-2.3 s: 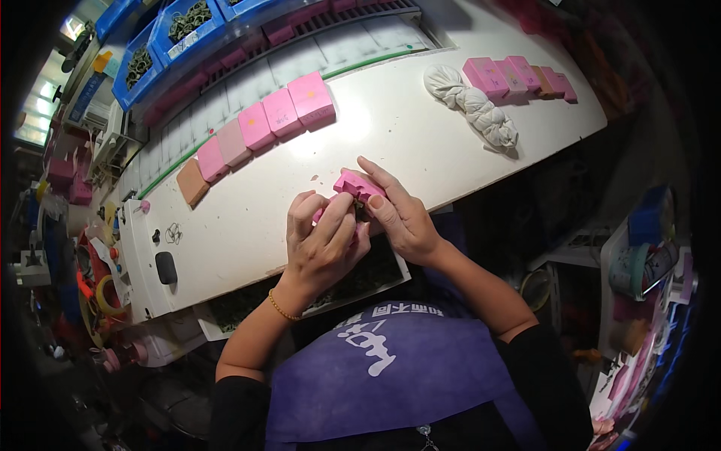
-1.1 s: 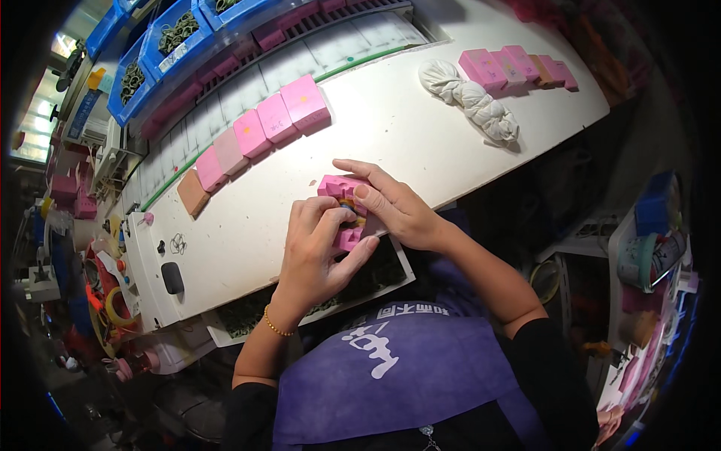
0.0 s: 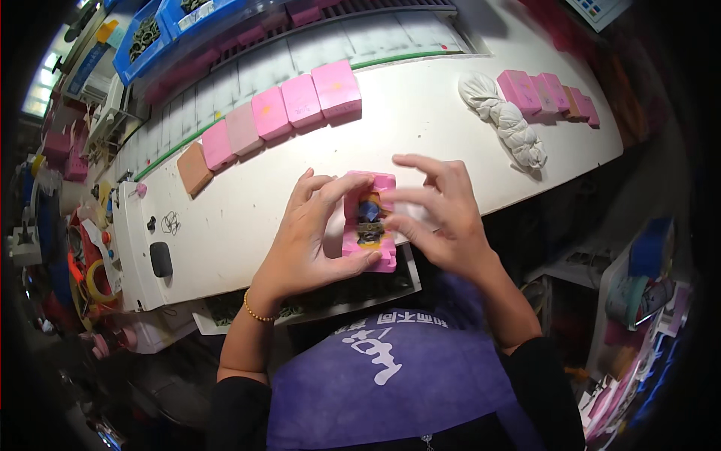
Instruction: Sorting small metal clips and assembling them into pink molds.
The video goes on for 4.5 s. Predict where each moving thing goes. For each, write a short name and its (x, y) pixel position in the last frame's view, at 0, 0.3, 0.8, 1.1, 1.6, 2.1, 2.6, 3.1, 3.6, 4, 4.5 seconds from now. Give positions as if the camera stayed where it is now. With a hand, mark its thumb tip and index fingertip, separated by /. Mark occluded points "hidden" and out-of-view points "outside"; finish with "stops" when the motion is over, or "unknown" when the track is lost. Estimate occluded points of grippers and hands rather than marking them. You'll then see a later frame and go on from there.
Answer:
pink silicone mold: (370, 222) (370, 226) (371, 231) (372, 230) (373, 228) (373, 228) (373, 227) (372, 226) (376, 240) (368, 212) (355, 172)
small dark green ring-shaped clip: (370, 231) (369, 226) (369, 220) (366, 227) (371, 231) (388, 83) stops
knotted white cloth pouch: (505, 120) (505, 120) (505, 120) (505, 120) (505, 120) (505, 120) (498, 118) (396, 224) (507, 151) stops
left hand: (373, 252)/(365, 177) (379, 264)/(358, 159) (376, 284)/(359, 168) (381, 281)/(365, 169) (382, 282)/(366, 171) (388, 283)/(358, 172) (387, 280)/(355, 169) (387, 278)/(349, 161) (386, 250)/(332, 155) (373, 220)/(360, 182) (337, 195)/(348, 157)
right hand: (392, 215)/(389, 186) (386, 232)/(387, 215) (385, 222)/(385, 207) (381, 230)/(382, 219) (382, 238)/(384, 229) (473, 119)/(473, 94) (505, 131)/(490, 93) (419, 255)/(379, 237) (409, 254)/(408, 183) (380, 251)/(367, 194) (397, 191)/(362, 149)

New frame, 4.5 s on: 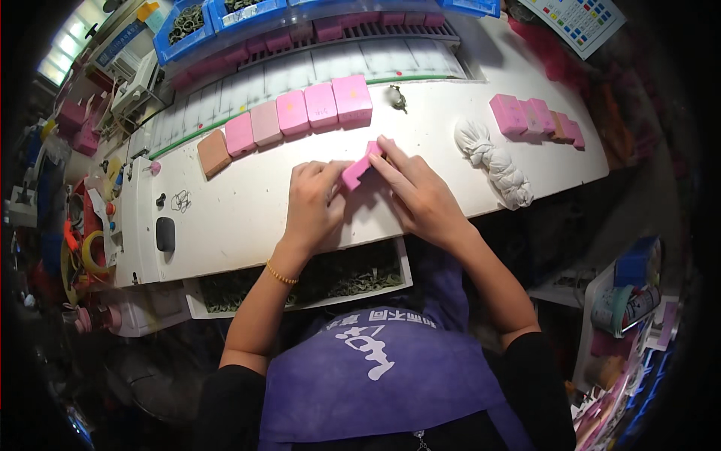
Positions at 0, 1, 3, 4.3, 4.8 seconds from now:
pink silicone mold: (362, 168) (291, 174) (306, 147) (195, 95) (195, 95)
small dark green ring-shaped clip: (397, 98) (397, 98) (397, 98) (382, 170) (390, 211)
left hand: (343, 189)/(357, 156) (269, 171)/(265, 152) (314, 164)/(283, 132) (390, 189)/(392, 173) (398, 232)/(403, 209)
right hand: (396, 188)/(371, 147) (299, 276)/(288, 253) unknown

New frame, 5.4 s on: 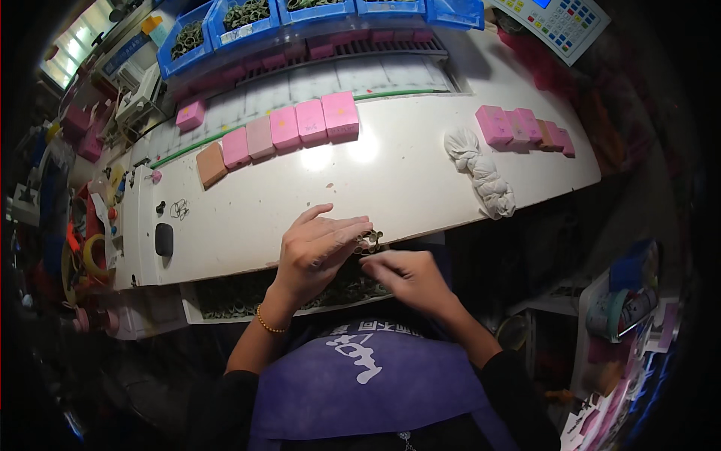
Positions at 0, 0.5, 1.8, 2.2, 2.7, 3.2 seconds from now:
left hand: (357, 241)/(369, 226) (369, 257)/(370, 238) (373, 249)/(371, 241) stops
right hand: (371, 267)/(371, 254) (384, 247)/(375, 237) (385, 246)/(388, 233) (388, 245)/(390, 238) (383, 252)/(386, 241) (390, 247)/(390, 239)

